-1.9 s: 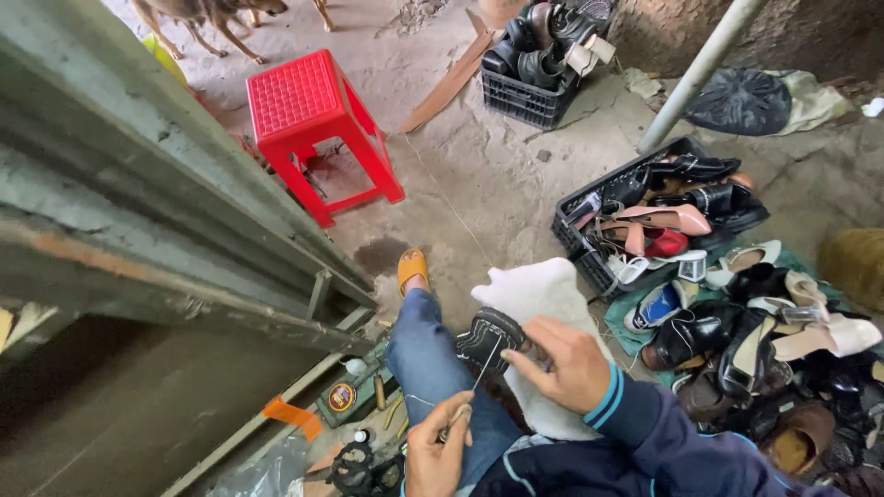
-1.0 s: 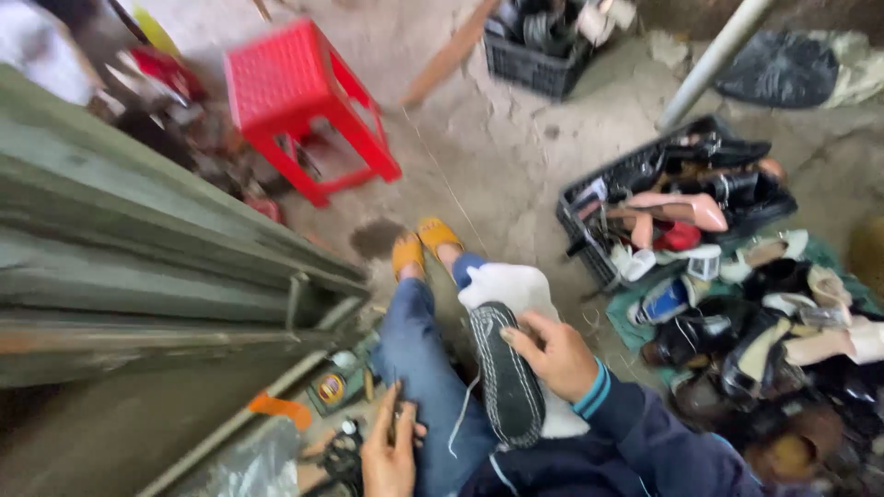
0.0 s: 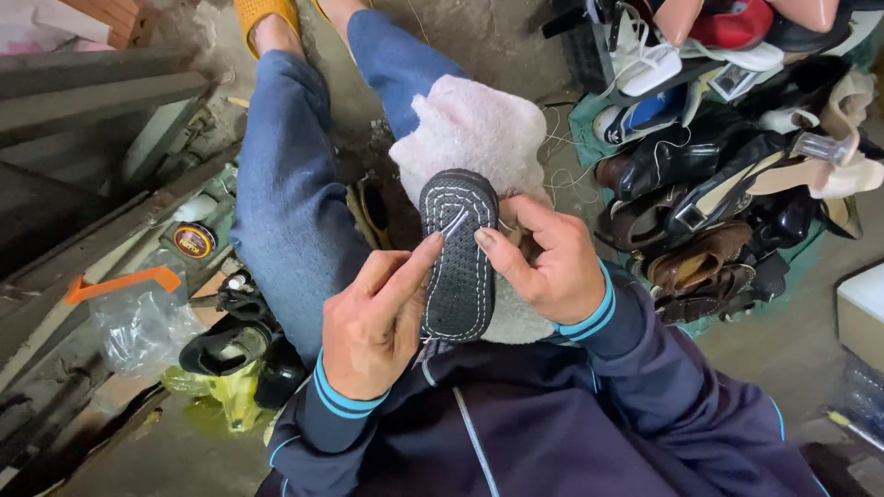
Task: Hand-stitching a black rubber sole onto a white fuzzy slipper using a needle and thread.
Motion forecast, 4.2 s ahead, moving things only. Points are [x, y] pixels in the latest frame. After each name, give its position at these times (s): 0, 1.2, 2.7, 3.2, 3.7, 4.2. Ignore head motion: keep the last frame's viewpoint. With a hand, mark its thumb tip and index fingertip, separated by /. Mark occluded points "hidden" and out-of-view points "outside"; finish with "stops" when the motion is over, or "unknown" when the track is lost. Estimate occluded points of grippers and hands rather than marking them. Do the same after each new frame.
black rubber sole with white stitching: [457, 255] [397, 267] [414, 303] stops
wooden-handled stitching awl: [421, 258] hidden [347, 331] [344, 320] [343, 325] [274, 363]
white thread: [387, 425] [387, 425] [387, 425] [402, 407] [402, 405] [333, 321]
left hand: [413, 272]/[440, 241] [340, 305]/[369, 264] [355, 334]/[360, 309] [346, 322]/[364, 306] [366, 326]/[358, 309] [315, 349]/[272, 379]
right hand: [485, 231]/[493, 238] [384, 287]/[408, 280] [414, 299]/[397, 268] [412, 308]/[387, 278] [437, 303]/[415, 296] [461, 294]/[422, 292]

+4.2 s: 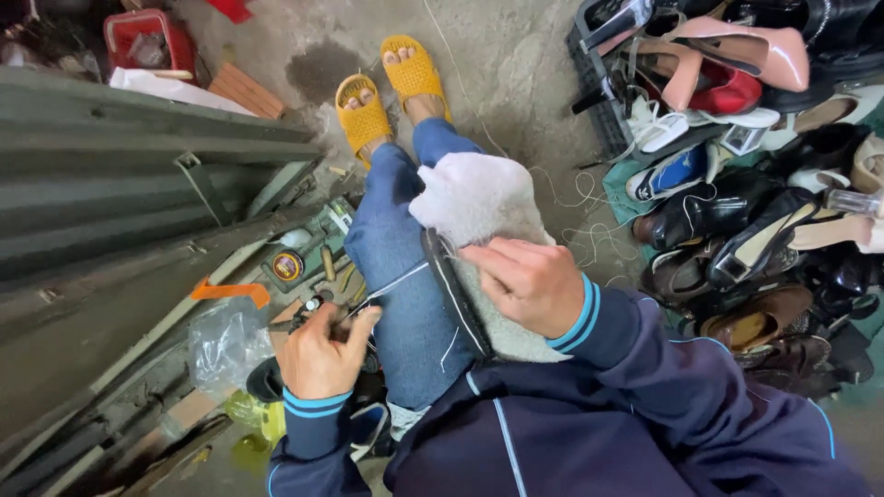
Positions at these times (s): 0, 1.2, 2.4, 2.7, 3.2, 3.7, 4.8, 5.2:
black rubber sole with white stitching: [456, 294] [470, 282] [473, 289] [468, 286] [491, 281] [497, 280] [514, 278] [512, 278]
wooden-handled stitching awl: [344, 323] [411, 319] [290, 356] [408, 313] [441, 308] [443, 283] [471, 271] [476, 270]
white thread: [395, 283] [433, 279] [386, 298] [424, 271] [494, 256] [416, 269] stops
left hand: [377, 314]/[340, 341] [425, 296]/[409, 331] [318, 337]/[318, 338] [438, 292]/[426, 259] [460, 285]/[464, 262] [455, 269]/[461, 246] [463, 281]/[485, 255] [466, 283]/[490, 258]
right hand: [495, 264]/[464, 257] [464, 272]/[497, 278] [567, 220]/[573, 198] [469, 267]/[456, 239] [573, 253]/[569, 291] [492, 272]/[522, 277] [514, 245]/[518, 243] [517, 251]/[526, 250]

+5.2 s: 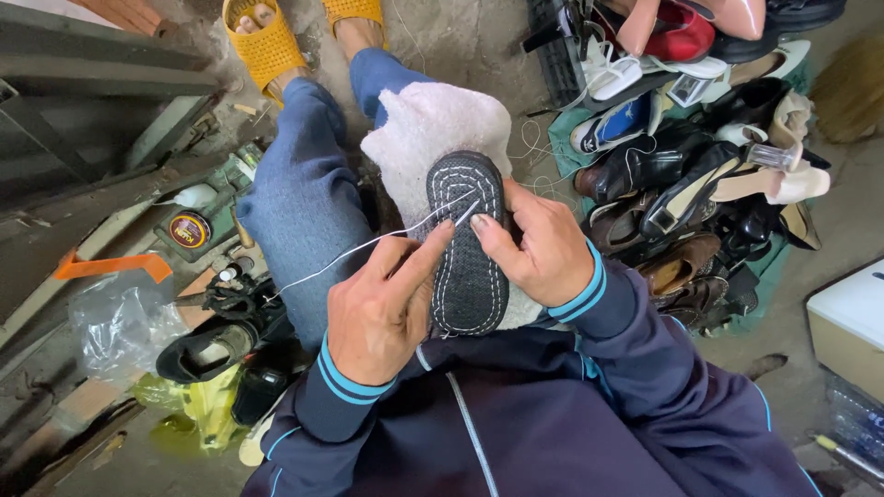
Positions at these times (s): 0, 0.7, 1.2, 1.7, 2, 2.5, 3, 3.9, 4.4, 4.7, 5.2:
black rubber sole with white stitching: [467, 243] [456, 250] [467, 248] [469, 252] [451, 255] [402, 279] [408, 289] [408, 290] [410, 304] [411, 309] [418, 297]
wooden-handled stitching awl: [435, 246] [404, 257] [424, 269] [430, 270] [360, 265] [330, 275] [337, 268] [350, 263] [352, 270] [346, 272] [297, 336]
white thread: [362, 247] [362, 247] [362, 247] [362, 247] [362, 247] [380, 243] [398, 238] [402, 245] [390, 237] [357, 261] [344, 270]
left hand: [424, 261]/[452, 231] [404, 269]/[431, 229] [420, 312]/[418, 253] [441, 309]/[424, 256] [352, 284]/[353, 260] [319, 287]/[342, 255] [344, 273]/[357, 251] [352, 257]/[358, 254] [367, 270]/[363, 256] [372, 278]/[343, 291] [346, 320]/[299, 352]
right hand: [481, 220]/[489, 217] [447, 252]/[475, 235] [476, 228]/[468, 208] [478, 226]/[469, 213] [450, 236]/[492, 241] [374, 267]/[411, 277] [395, 255]/[406, 234] [430, 268]/[417, 274] [433, 241]/[376, 214] [445, 232]/[359, 238] [442, 251]/[377, 222]

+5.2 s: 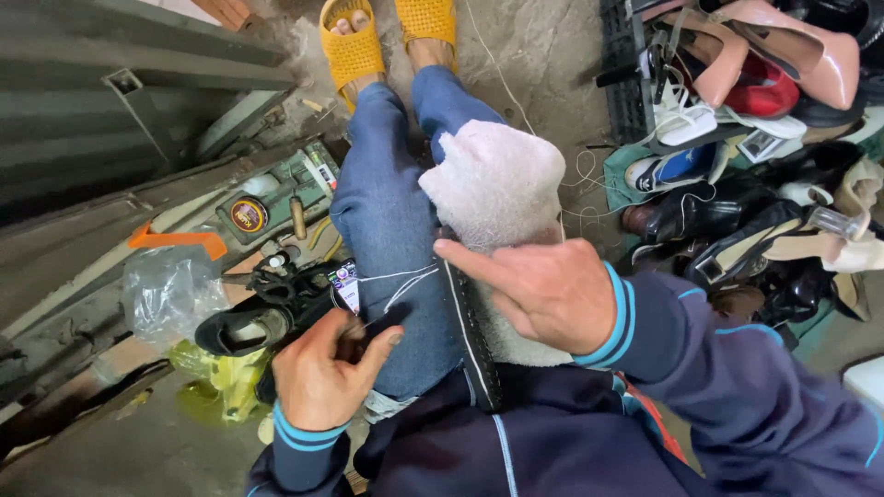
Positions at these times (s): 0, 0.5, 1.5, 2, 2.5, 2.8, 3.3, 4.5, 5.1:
black rubber sole with white stitching: [468, 320] [461, 309] [501, 325] [479, 329] [479, 329] [482, 328] [522, 301] [576, 464] [615, 357]
wooden-handled stitching awl: [351, 341] [403, 329] [423, 329] [270, 366] [405, 327] [418, 329] [328, 360] [429, 481] [453, 391]
white thread: [401, 283] [392, 279] [410, 271] [389, 292] [496, 279] [377, 290] [419, 300] stops
left hand: [398, 333]/[350, 356] [430, 309]/[428, 297] [463, 318]/[471, 319] [296, 341]/[293, 354] [427, 306]/[428, 282] [430, 302]/[441, 276] [353, 383]/[346, 359] [473, 460]/[443, 410] [492, 388]/[471, 345]
right hand: [500, 281]/[445, 247] [442, 359]/[457, 268] [517, 336]/[513, 263] [553, 322]/[538, 299] [559, 297]/[541, 331] [518, 321]/[505, 304] [557, 368]/[558, 317] [650, 458]/[618, 403] [613, 373]/[597, 361]

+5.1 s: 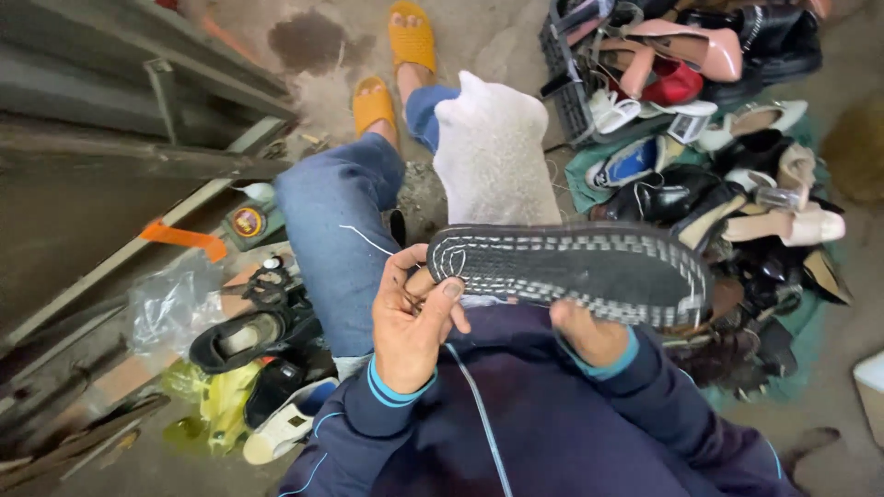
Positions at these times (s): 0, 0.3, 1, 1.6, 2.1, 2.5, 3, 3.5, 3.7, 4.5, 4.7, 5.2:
black rubber sole with white stitching: [569, 273] [618, 237] [636, 207] [645, 238] [587, 288] [562, 248] [486, 303] [458, 269] [457, 253] [449, 222] [454, 240] [451, 237]
wooden-handled stitching awl: [418, 293] [396, 324] [504, 214] [551, 186] [522, 190] [488, 193] [434, 243] [410, 212] [411, 206] [377, 224] [318, 259] [370, 228]
white thread: [370, 240] [459, 269] [532, 194] [572, 176] [566, 191] [561, 204] [606, 205] [467, 197] [459, 178] [397, 200] [381, 214] [392, 196]
left hand: [453, 285]/[433, 253] [431, 304]/[441, 293] [496, 236]/[511, 204] [534, 204]/[562, 176] [504, 200]/[538, 180] [495, 196]/[509, 184] [445, 236]/[445, 234] [418, 205]/[416, 209] [409, 197]/[417, 204] [416, 228]/[360, 234] [366, 250]/[325, 265] [399, 221]/[393, 198]
right hand: [583, 318]/[565, 303] [598, 255]/[591, 219] [607, 217]/[604, 207] [618, 240]/[618, 249] [557, 265]/[561, 230] [570, 224]/[548, 196] [654, 172]/[676, 190] [488, 203]/[489, 207] [492, 190]/[477, 191] [465, 187]/[437, 164] [480, 202]/[461, 195] [462, 317]/[467, 216]

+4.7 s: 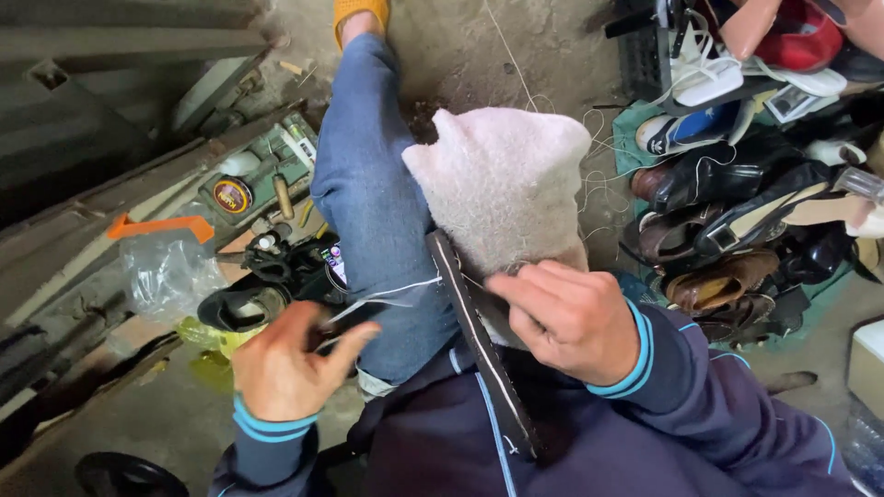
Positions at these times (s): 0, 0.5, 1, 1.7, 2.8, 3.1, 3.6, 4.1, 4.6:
black rubber sole with white stitching: [482, 345] [479, 342] [470, 326] [519, 335] [462, 343] [469, 345] [506, 303] [533, 258] [562, 268]
wooden-handled stitching awl: [318, 340] [379, 327] [409, 346] [436, 304] [340, 363] [335, 365] [362, 401] [392, 325] [439, 296]
white thread: [391, 293] [406, 275] [425, 287] [457, 254] [405, 299] [406, 286] [425, 304] [383, 282] [383, 282]
left hand: [374, 328]/[326, 338] [415, 315]/[407, 288] [431, 323]/[417, 352] [455, 295]/[457, 299] [375, 354]/[389, 337] [377, 339]/[391, 320] [396, 383]/[412, 363] [390, 343]/[399, 314] [435, 311]/[445, 283]
right hand: [517, 298]/[495, 287] [489, 452]/[502, 332] [500, 384]/[478, 338] [557, 385]/[554, 328] [472, 300]/[487, 300] outside/[477, 387] [541, 402]/[584, 354] [641, 263]/[633, 288] [672, 270]/[680, 302]

